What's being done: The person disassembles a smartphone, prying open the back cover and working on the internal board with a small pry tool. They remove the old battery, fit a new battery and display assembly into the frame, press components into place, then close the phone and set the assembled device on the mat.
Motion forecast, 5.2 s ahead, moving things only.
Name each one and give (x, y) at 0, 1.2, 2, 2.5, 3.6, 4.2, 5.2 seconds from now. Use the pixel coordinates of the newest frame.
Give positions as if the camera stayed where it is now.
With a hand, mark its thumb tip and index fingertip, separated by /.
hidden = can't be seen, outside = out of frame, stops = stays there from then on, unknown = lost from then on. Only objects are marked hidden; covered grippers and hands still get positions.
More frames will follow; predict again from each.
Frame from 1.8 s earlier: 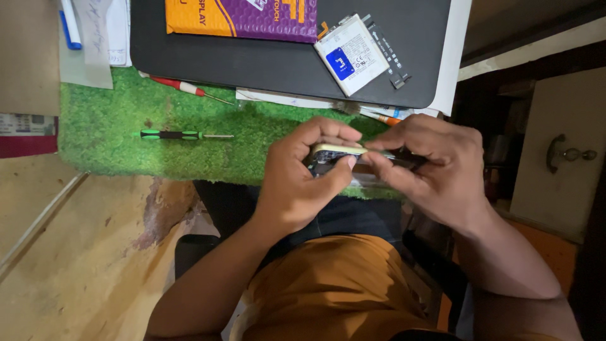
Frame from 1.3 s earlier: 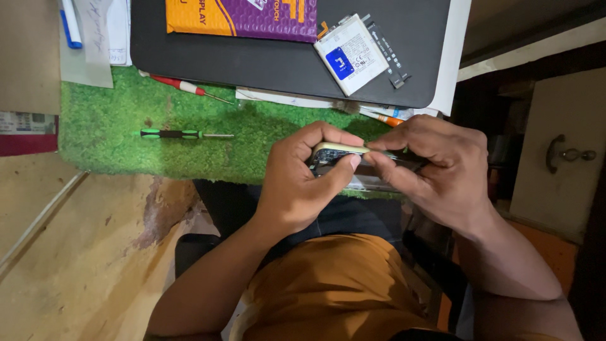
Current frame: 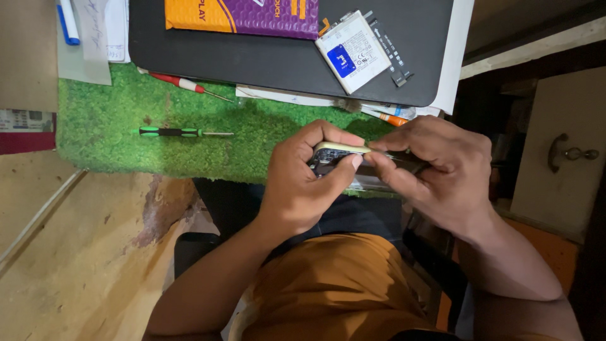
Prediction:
open smartphone with pale green frame: (365, 165) (367, 165) (366, 165) (366, 166) (364, 160) (366, 162) (379, 152)
left hand: (357, 160)/(357, 147) (358, 163)/(358, 149) (355, 161)/(355, 149) (356, 161)/(354, 149) (354, 157)/(343, 146) (356, 157)/(345, 144) (359, 157)/(346, 137)
right hand: (374, 159)/(379, 142) (374, 159)/(379, 144) (373, 159)/(379, 143) (377, 158)/(383, 142) (377, 155)/(379, 137) (377, 156)/(381, 139) (401, 130)/(430, 98)

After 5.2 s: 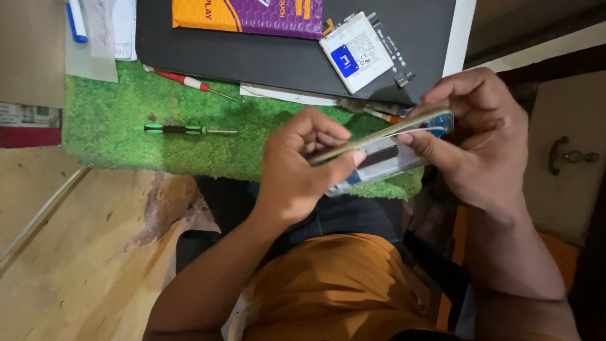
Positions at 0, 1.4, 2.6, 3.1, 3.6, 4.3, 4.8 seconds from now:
open smartphone with pale green frame: (381, 152) (372, 183) stops
left hand: (361, 157)/(348, 138) (362, 158)/(359, 151) (365, 172)/(350, 172) (364, 174)/(351, 170) (367, 172)/(356, 168) (365, 165)/(357, 154) (366, 169)/(360, 155)
right hand: (402, 131)/(432, 99) (377, 162)/(384, 126) (390, 158)/(383, 140) (381, 158)/(381, 139) (382, 157)/(382, 137) (384, 159)/(378, 142) (384, 159)/(382, 138)

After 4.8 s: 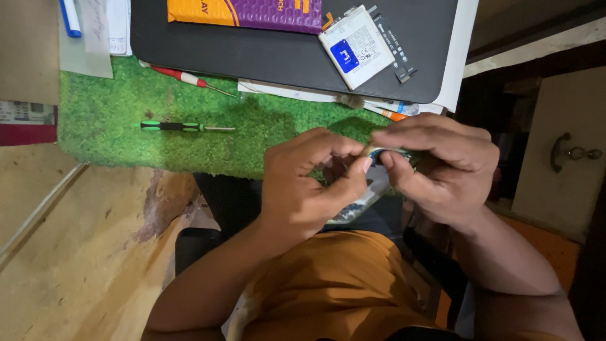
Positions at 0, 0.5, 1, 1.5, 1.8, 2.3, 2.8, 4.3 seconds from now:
open smartphone with pale green frame: (374, 184) (373, 187) (372, 175) (369, 169) (366, 165) (367, 174) (373, 176) (372, 178)
left hand: (366, 166)/(360, 151) (364, 164)/(359, 151) (368, 167)/(357, 162) (366, 169)/(349, 162) (367, 170)/(349, 159) (372, 178)/(358, 163) (373, 182)/(363, 165) (369, 182)/(363, 162)
right hand: (384, 156)/(383, 135) (388, 153)/(384, 146) (383, 159)/(382, 154) (385, 167)/(384, 158) (383, 174)/(384, 161) (380, 178)/(389, 168) (383, 182)/(391, 171) (398, 184)/(415, 175)

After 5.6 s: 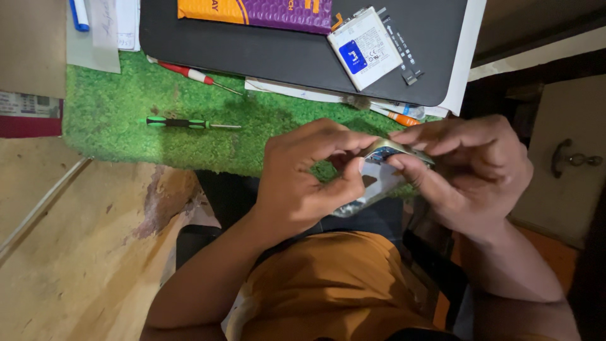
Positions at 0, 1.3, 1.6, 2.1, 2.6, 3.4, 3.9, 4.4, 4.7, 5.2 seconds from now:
open smartphone with pale green frame: (377, 178) (369, 201) (369, 202) (373, 195) (374, 191) (371, 194) (370, 198) (374, 177) (397, 87) (278, 78)
left hand: (366, 166)/(375, 139) (362, 172)/(360, 161) (362, 170)/(358, 161) (360, 165)/(372, 150) (359, 174)/(375, 148) (362, 171)/(368, 156) (365, 170)/(361, 160) (359, 149)/(366, 140) (345, 145)/(344, 92) (278, 102)/(262, 73)
right hand: (407, 155)/(440, 142) (393, 167)/(412, 144) (393, 169)/(411, 145) (400, 159)/(417, 138) (402, 156)/(422, 132) (397, 163)/(414, 139) (394, 167)/(408, 149) (417, 133)/(437, 116) (467, 83)/(498, 73) (364, 113)/(389, 66)

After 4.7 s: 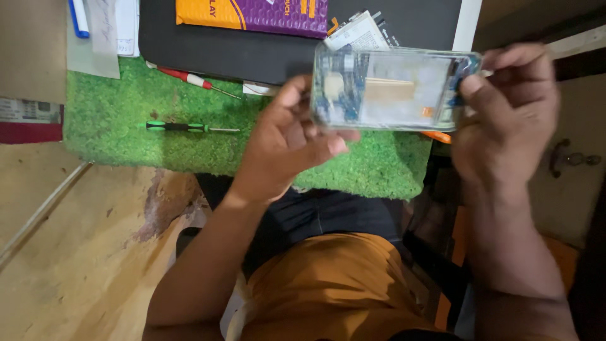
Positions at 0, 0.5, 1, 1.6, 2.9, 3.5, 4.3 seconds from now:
open smartphone with pale green frame: (394, 89) (276, 81) (306, 85) (329, 94) (393, 128) (403, 128) (434, 160)
white phone battery with blue label: (358, 34) (358, 34) (376, 69) (341, 119) (379, 149) hidden hidden
left hand: (343, 147)/(342, 94) (276, 105)/(261, 77) (297, 112)/(295, 76) (315, 121)/(314, 77) (369, 166)/(363, 121) (369, 169)/(369, 134) (371, 174)/(393, 144)
right hand: (464, 85)/(494, 75) (362, 115)/(386, 68) (400, 93)/(405, 92) (359, 148)/(352, 148) (394, 142)/(405, 102) (397, 146)/(407, 112) (425, 160)/(426, 130)

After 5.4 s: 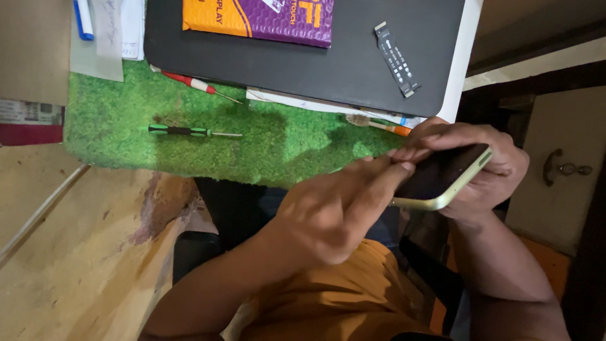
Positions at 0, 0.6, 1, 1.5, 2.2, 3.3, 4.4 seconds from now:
open smartphone with pale green frame: (438, 177) (447, 189) (444, 181) (380, 179) (372, 211) (375, 212) (375, 220)
white phone battery with blue label: hidden hidden hidden (360, 194) (349, 214) (351, 215) (352, 222)
left hand: (380, 187)/(399, 165) (387, 201)/(405, 168) (386, 201)/(404, 165) (355, 179)/(371, 119) (353, 192)/(384, 168) (355, 194)/(384, 174) (359, 202)/(390, 181)
right hand: (424, 181)/(432, 141) (460, 171)/(439, 151) (423, 187)/(431, 146) (438, 230)/(451, 108) (391, 200)/(391, 180) (400, 204)/(394, 183) (419, 210)/(398, 193)

